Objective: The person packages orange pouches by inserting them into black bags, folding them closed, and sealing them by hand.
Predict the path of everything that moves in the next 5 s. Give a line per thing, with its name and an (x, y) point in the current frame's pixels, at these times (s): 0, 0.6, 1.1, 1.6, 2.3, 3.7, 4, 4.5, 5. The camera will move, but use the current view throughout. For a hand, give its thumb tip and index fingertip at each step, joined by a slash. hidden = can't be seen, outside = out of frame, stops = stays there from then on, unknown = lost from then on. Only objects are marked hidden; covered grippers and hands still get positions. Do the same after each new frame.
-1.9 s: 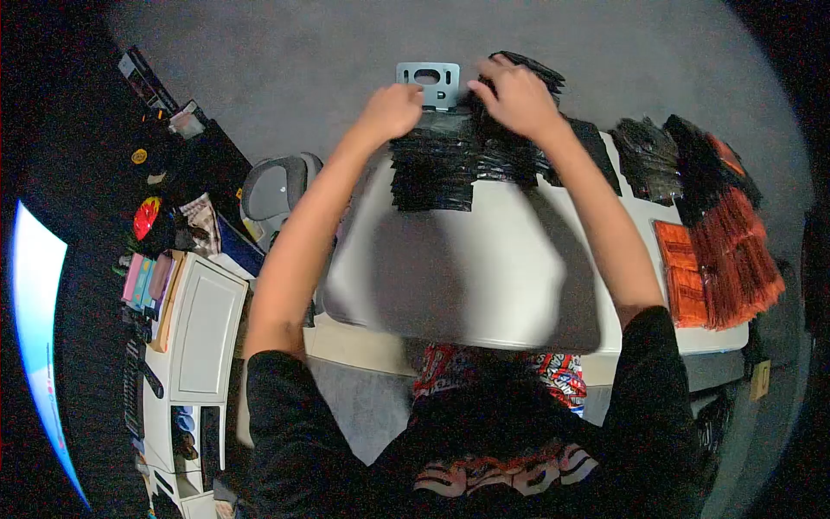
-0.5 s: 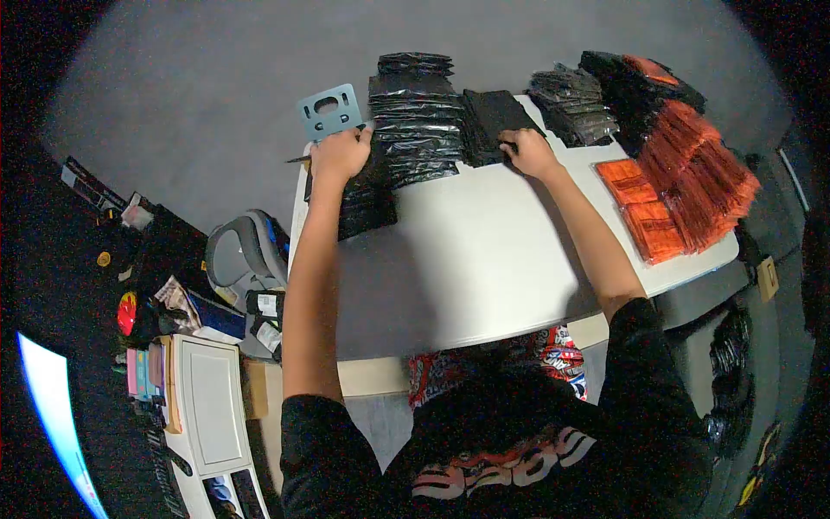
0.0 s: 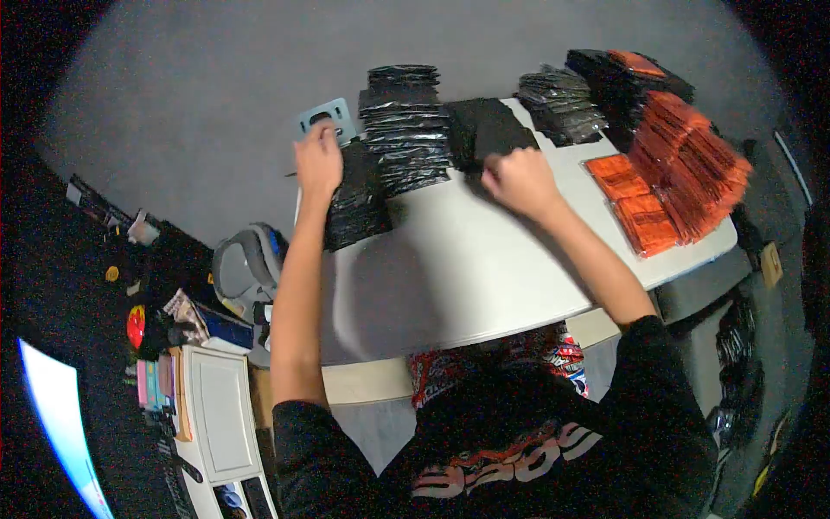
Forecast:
black plastic bag: (501, 140) (504, 238) (504, 237) (493, 237) (450, 230) stops
orange pouch in clear wrap: (615, 176) (615, 176) (615, 176) (614, 178) (547, 232) (569, 246) (570, 283) (579, 273) (573, 262)
left hand: (330, 130)/(333, 129) (479, 226)/(478, 203) (507, 243)/(491, 206) (489, 245)/(476, 206) (458, 234)/(463, 204) (549, 286)/(551, 246) (544, 328)/(550, 288) (554, 256)/(553, 235) (554, 250)/(554, 244)
right hand: (488, 174)/(499, 173) (524, 242)/(529, 222) (513, 250)/(530, 205) (599, 172)/(603, 177) (542, 224)/(549, 218) (577, 285)/(582, 247) (589, 326)/(588, 293) (601, 276)/(601, 278) (594, 267)/(593, 267)

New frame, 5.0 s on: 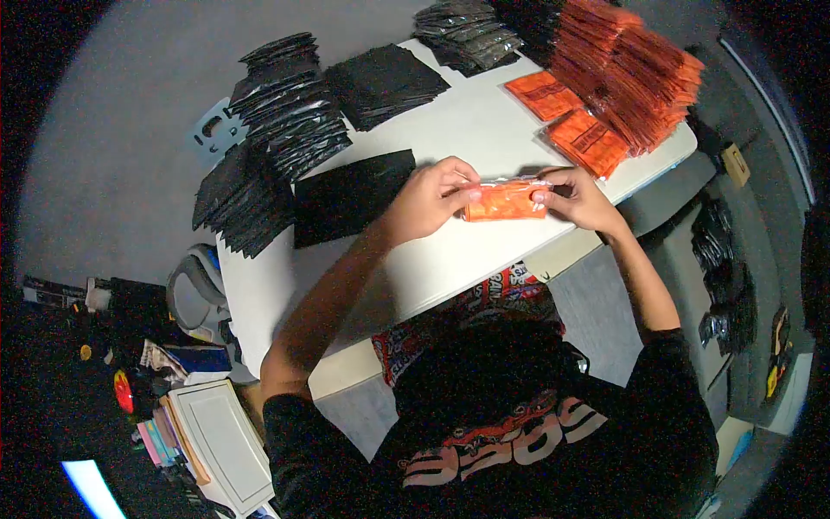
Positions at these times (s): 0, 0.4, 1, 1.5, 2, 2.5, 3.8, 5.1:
black plastic bag: (353, 197) (354, 199) (365, 203) (386, 196) (385, 198) (418, 196) (456, 180) (391, 151)
orange pouch in clear wrap: (504, 200) (481, 172) (489, 165) (493, 177) (491, 189) (504, 186) hidden hidden
left hand: (478, 192)/(477, 184) (406, 159)/(408, 144) (402, 195)/(402, 185) (401, 174)/(399, 165) (416, 176)/(422, 164) (458, 177)/(460, 168) (487, 173)/(485, 141) (391, 134)/(371, 109)
right hand: (534, 198)/(533, 199) (506, 179)/(512, 169) (513, 173)/(517, 161) (519, 187)/(523, 174) (512, 200)/(517, 186) (505, 195)/(508, 180) (543, 172)/(545, 201) (435, 110)/(429, 77)

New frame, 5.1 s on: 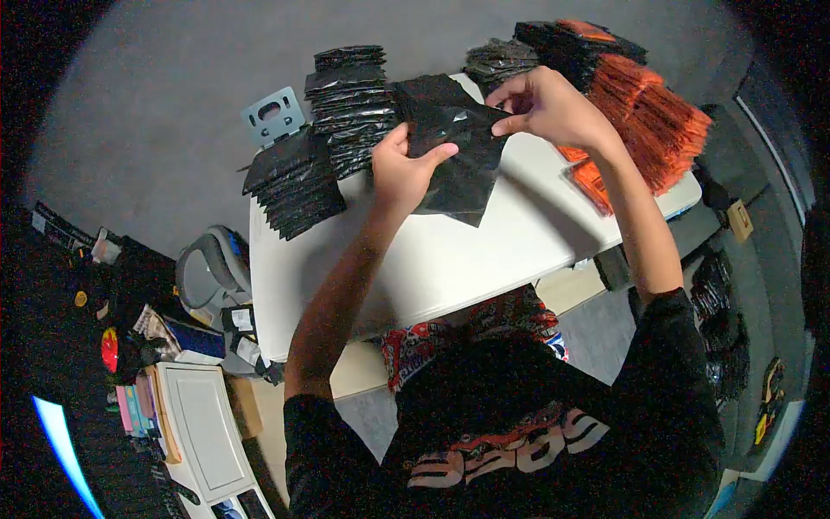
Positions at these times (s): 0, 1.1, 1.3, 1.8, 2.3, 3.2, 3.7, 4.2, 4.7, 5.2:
black plastic bag: (454, 158) (477, 144) (477, 152) (488, 200) (484, 203) (479, 203) (481, 204) (476, 203) (476, 183) (455, 165)
left hand: (454, 145)/(440, 122) (466, 183)/(449, 146) (458, 173)/(456, 161) (442, 222)/(443, 188) (443, 223)/(445, 187) (500, 230)/(467, 187) (492, 220)/(461, 183) (493, 216)/(458, 180) (518, 240)/(492, 190) (502, 278)/(508, 267)
right hand: (496, 132)/(493, 105) (470, 100)/(476, 85) (484, 79)/(499, 68) (449, 217)/(454, 184) (457, 223)/(456, 188) (499, 150)/(503, 144) (477, 196)/(464, 173) (505, 164)/(520, 163) (483, 144)/(497, 148) (469, 114)/(484, 98)

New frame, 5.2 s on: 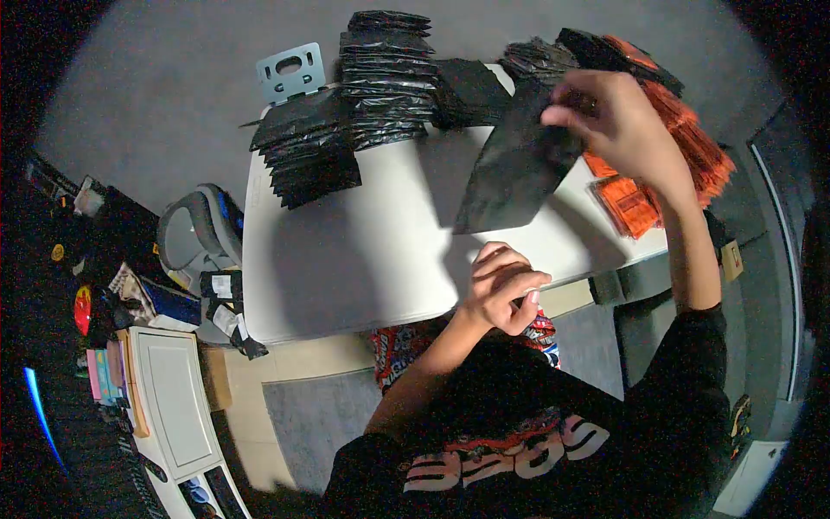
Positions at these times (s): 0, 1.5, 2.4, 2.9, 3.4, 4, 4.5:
black plastic bag: (519, 162) (492, 122) (485, 213) (482, 215) (482, 214) (508, 184) (515, 168)
left hand: (534, 288)/(543, 277) (531, 284)/(539, 273) (468, 213)/(452, 184) (461, 205)/(444, 180) (478, 209)/(464, 176) (507, 170)/(488, 156) (485, 153)/(463, 166)
right hand: (548, 113)/(563, 101) (505, 66)/(521, 71) unknown

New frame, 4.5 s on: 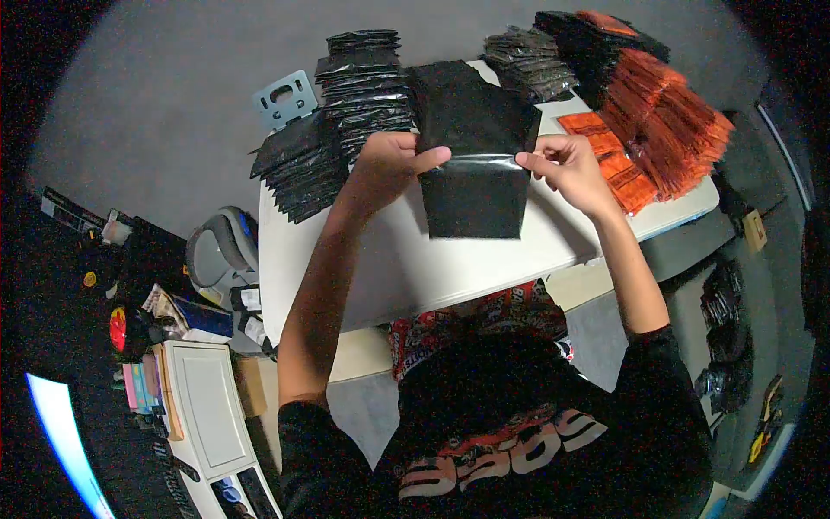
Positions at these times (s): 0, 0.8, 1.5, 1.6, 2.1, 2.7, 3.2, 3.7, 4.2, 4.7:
black plastic bag: (476, 161) (472, 223) (468, 198) (469, 197) (465, 197) (465, 198) (464, 197) (461, 195) stops
left hand: (444, 152)/(429, 167) (428, 255)/(450, 239) (446, 212)/(434, 184) (444, 211)/(436, 174) (446, 208)/(434, 160) (436, 191)/(433, 163) (485, 190)/(444, 162) (462, 203)/(439, 170) (423, 256)/(425, 227) (382, 328)/(390, 322)
right hand: (518, 153)/(535, 171) (523, 237)/(515, 230) (503, 201)/(517, 211) (503, 200)/(517, 209) (504, 190)/(502, 166) (453, 209)/(454, 170) (457, 212)/(445, 172) (455, 210)/(460, 164) stops

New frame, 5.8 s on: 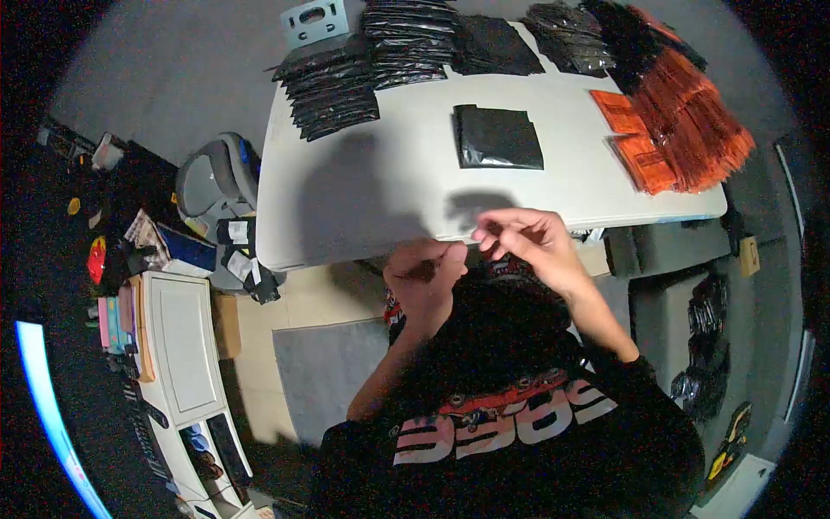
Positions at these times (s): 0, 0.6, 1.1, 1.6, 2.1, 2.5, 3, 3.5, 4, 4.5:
small piece of clear tape: (469, 243) (590, 134) (532, 106) (492, 115) (501, 121) (494, 122) (491, 125) hidden hidden hidden
left hand: (456, 248)/(451, 246) (476, 160)/(467, 142) (477, 131)/(472, 107) (478, 130)/(473, 108) (476, 129)/(473, 107) (477, 130)/(472, 109) (476, 130)/(474, 108) (475, 126)/(472, 107) (463, 118)/(472, 106) (450, 100)/(455, 93)
right hand: (496, 232)/(481, 227) (595, 137)/(591, 135) (531, 95)/(539, 91) (501, 117)/(503, 114) (493, 118)/(498, 116) (494, 120)/(499, 117) (495, 123)/(499, 114) (487, 119)/(483, 105) (482, 173)/(490, 126) (489, 167)/(490, 144)

